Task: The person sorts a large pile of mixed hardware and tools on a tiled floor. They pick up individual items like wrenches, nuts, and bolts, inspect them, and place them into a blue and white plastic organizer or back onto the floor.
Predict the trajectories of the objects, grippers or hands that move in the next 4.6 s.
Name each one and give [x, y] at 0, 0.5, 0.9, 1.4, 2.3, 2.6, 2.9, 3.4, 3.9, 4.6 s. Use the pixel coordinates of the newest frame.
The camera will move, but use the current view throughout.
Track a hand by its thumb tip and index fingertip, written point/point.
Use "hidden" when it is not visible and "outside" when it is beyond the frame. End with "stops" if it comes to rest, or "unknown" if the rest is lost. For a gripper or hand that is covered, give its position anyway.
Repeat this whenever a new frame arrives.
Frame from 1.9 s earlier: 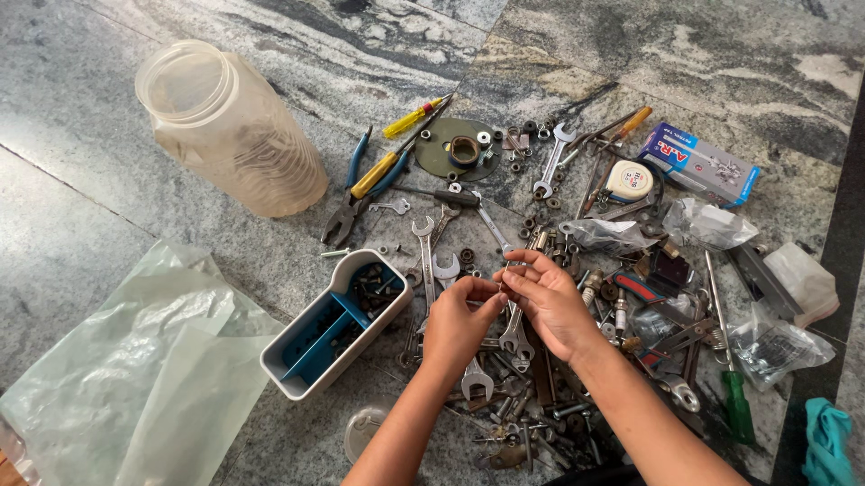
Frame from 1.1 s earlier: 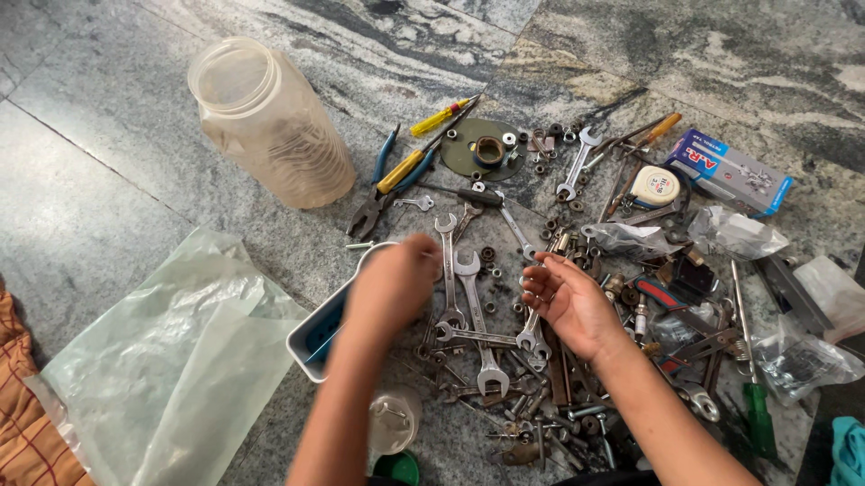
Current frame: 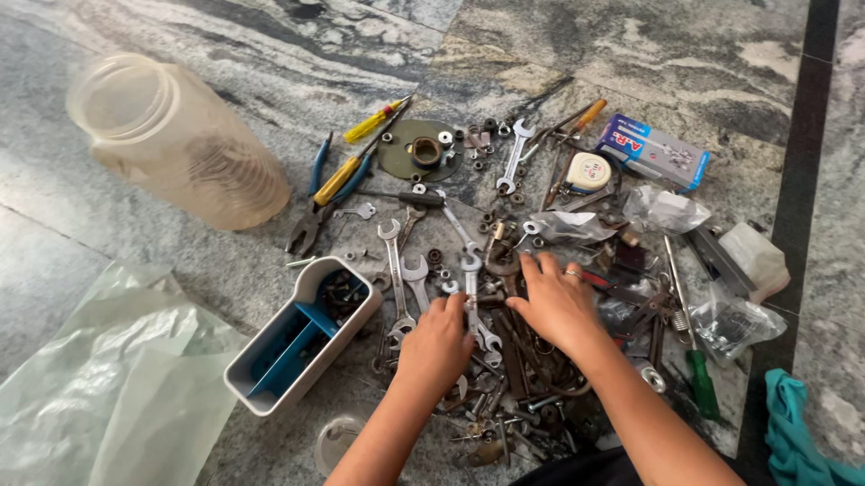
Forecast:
long silver bolt: hidden hidden hidden [546, 260] [493, 287] [458, 258] [436, 258] hidden hidden hidden
silver bolt: hidden hidden hidden hidden hidden hidden hidden [513, 282] [511, 285] [530, 300]
left hand: [473, 334]/[463, 297] [464, 342]/[460, 296] [466, 338]/[464, 301] [465, 330]/[461, 296] [492, 300]/[486, 294] [452, 275]/[455, 266] [424, 273]/[429, 256] [267, 214]/[296, 243] [335, 304]/[335, 285] [336, 302]/[339, 295]
right hand: [513, 304]/[531, 259] [506, 302]/[494, 277] [538, 291]/[546, 292] [545, 276]/[554, 275] [509, 263]/[496, 279] [525, 249]/[506, 258] [527, 248]/[508, 256] [529, 250]/[512, 257] [527, 254]/[514, 259] [535, 305]/[548, 300]

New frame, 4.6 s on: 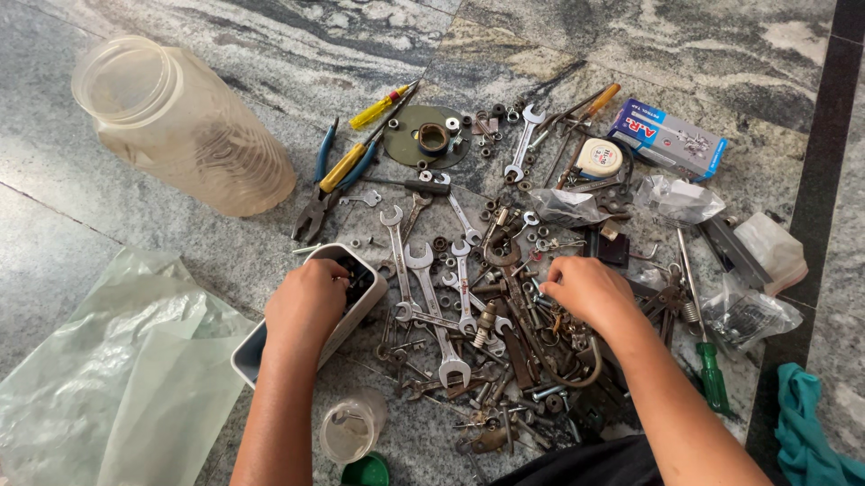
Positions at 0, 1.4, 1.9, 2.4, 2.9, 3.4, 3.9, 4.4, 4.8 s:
silver bolt: [538, 285] [546, 265] [539, 270] [505, 273] [490, 277] hidden hidden hidden hidden
left hand: [342, 284]/[344, 278] [347, 253]/[343, 252] [348, 245]/[343, 245] [436, 267]/[437, 258] [481, 281]/[480, 287] [356, 226]/[354, 246] [327, 225]/[327, 245] [348, 265]/[339, 264] [456, 271]/[448, 290]
right hand: [542, 290]/[556, 285] [551, 270]/[555, 261] [529, 274]/[539, 269] [512, 255]/[515, 267] [502, 272]/[497, 277] [525, 249]/[514, 250] [539, 237]/[528, 239] [543, 235]/[533, 235] [479, 329]/[475, 294]

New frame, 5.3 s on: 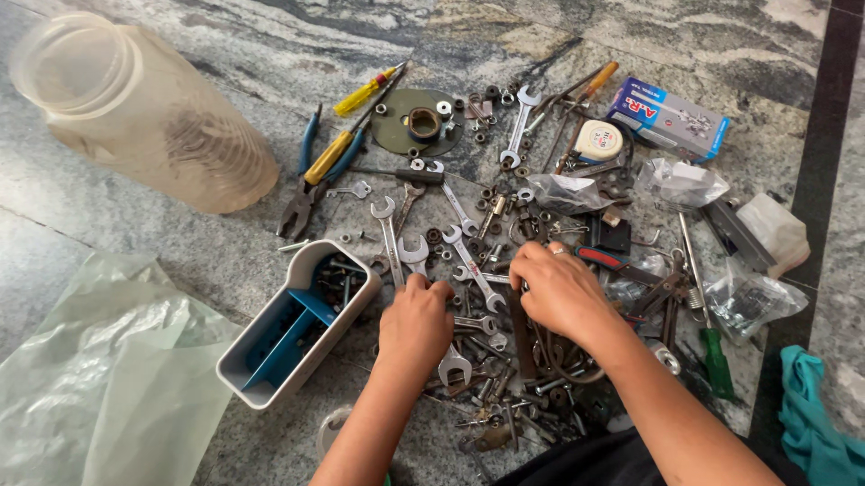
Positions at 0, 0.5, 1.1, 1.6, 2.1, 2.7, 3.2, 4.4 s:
small silver wrench with red marking: [473, 267] [466, 245] [459, 238] [466, 245] stops
left hand: [445, 315]/[446, 298] [455, 321]/[453, 305] [456, 320]/[451, 305] [454, 321]/[451, 303] [455, 321]/[452, 305] [454, 318]/[454, 303] [455, 305]/[453, 293] [470, 274]/[472, 282]
right hand: [531, 290]/[521, 284] [500, 294]/[489, 279] [489, 301]/[478, 289] [476, 295]/[474, 282] [478, 285]/[479, 276] [507, 245]/[501, 247] [497, 252]/[486, 254] [516, 225]/[480, 229]

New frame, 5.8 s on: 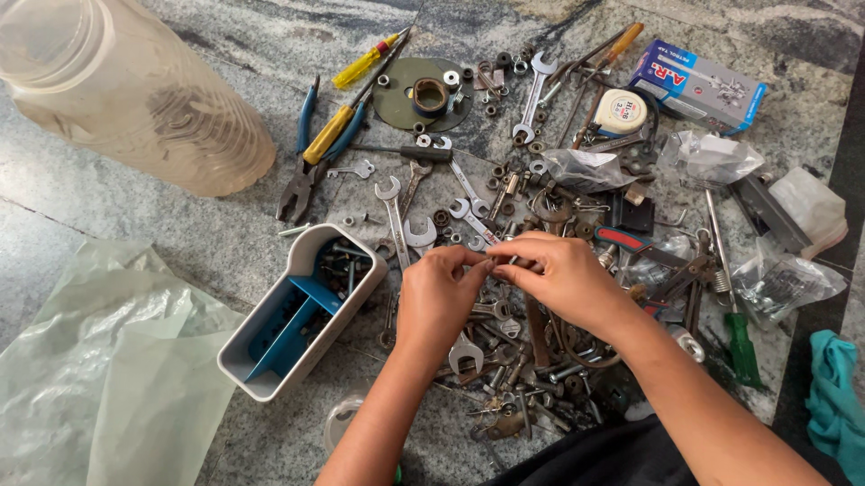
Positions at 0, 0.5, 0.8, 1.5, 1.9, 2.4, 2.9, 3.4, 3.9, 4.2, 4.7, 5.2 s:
left hand: [486, 265]/[478, 260] [490, 270]/[478, 265] [491, 271]/[481, 264] [369, 240]/[374, 247] [257, 297]/[273, 287] [268, 317]/[282, 295] [271, 313]/[283, 288] [261, 314]/[281, 286] [294, 247]/[297, 238] [386, 242]/[386, 238] [458, 283]/[456, 264] [480, 272]/[475, 264]
right hand: [501, 270]/[488, 248] [514, 256]/[514, 248] [508, 266]/[505, 259] [678, 158]/[704, 142] [607, 176]/[611, 170] [535, 227]/[531, 216] [498, 261]/[492, 253] [479, 273]/[471, 269] [480, 272]/[470, 271] [480, 275]/[476, 272] [479, 275]/[478, 266] [492, 261]/[481, 225]

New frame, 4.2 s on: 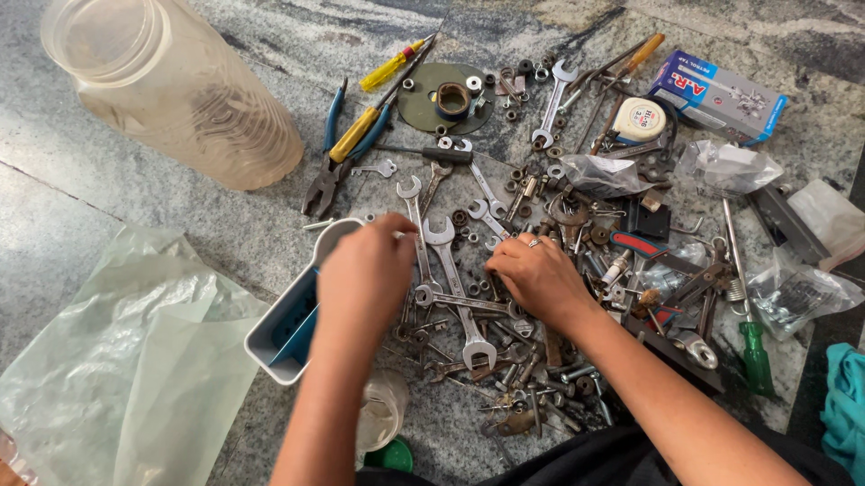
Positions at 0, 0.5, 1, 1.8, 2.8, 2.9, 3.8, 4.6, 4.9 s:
blue and white plastic organizer: [303, 313] [303, 313] [303, 313] [303, 313] [347, 278] [352, 269] [362, 242] stops
short steel bolt: hidden hidden hidden hidden hidden hidden hidden [478, 257] [495, 245]
left hand: [410, 237]/[410, 233] [477, 280]/[475, 262] [500, 270]/[494, 262] [308, 254]/[304, 268] [327, 251]/[310, 259] [330, 241]/[316, 251] [494, 266]/[490, 257] [473, 265]/[477, 255] [494, 261]/[487, 241]
right hand: [498, 273]/[494, 271] [497, 273]/[496, 264] [511, 260]/[501, 225] [517, 238]/[505, 229] [509, 247]/[501, 234] [505, 250]/[499, 239] [493, 273]/[498, 270] [549, 218]/[542, 208] [525, 232]/[516, 226]

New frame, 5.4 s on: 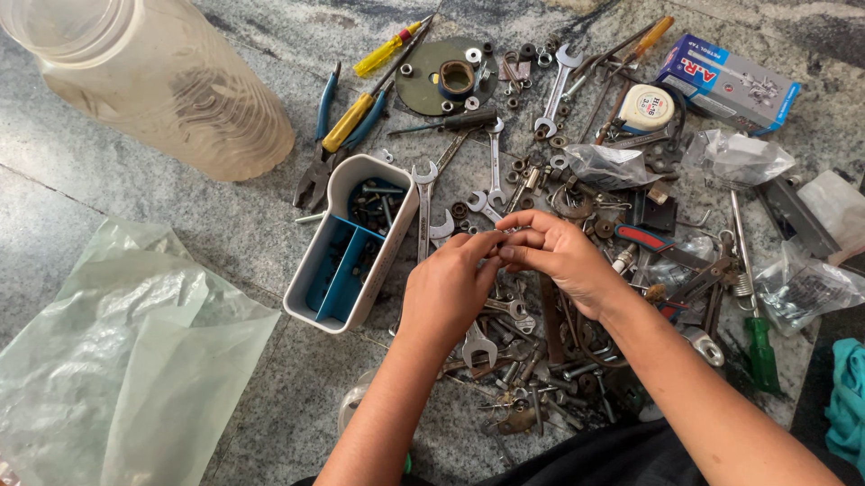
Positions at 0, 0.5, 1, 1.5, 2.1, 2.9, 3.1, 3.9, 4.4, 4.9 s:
small silver wrench with red marking: [492, 216] [492, 216] [492, 216] [492, 216] [492, 216] [492, 216] [492, 216] [519, 223] [520, 245] [520, 245]
slim steel open-ended wrench: [496, 305] [496, 305] [496, 305] [457, 297] [509, 252] [509, 252] [509, 252] [509, 252] [509, 252] hidden
large silver open-ended wrench: [441, 234] [441, 234] [441, 234] [441, 234] [441, 234] [441, 234] [441, 234] [461, 259] stops
left hand: [497, 262]/[500, 236] [478, 237]/[465, 231] [346, 231]/[332, 261] [373, 206]/[362, 235] [447, 281]/[444, 280] [464, 300]/[448, 299] [461, 307]/[450, 294] [505, 315]/[500, 294] [495, 299]/[491, 291] [497, 292]/[496, 282]
right hand: [507, 249]/[498, 227] [519, 238]/[500, 226] [540, 218]/[524, 210] [466, 311]/[461, 292] [529, 260]/[514, 251] [524, 253]/[505, 245] [537, 244]/[528, 234] [542, 285]/[533, 272] [568, 228]/[566, 208] [542, 267]/[534, 254]

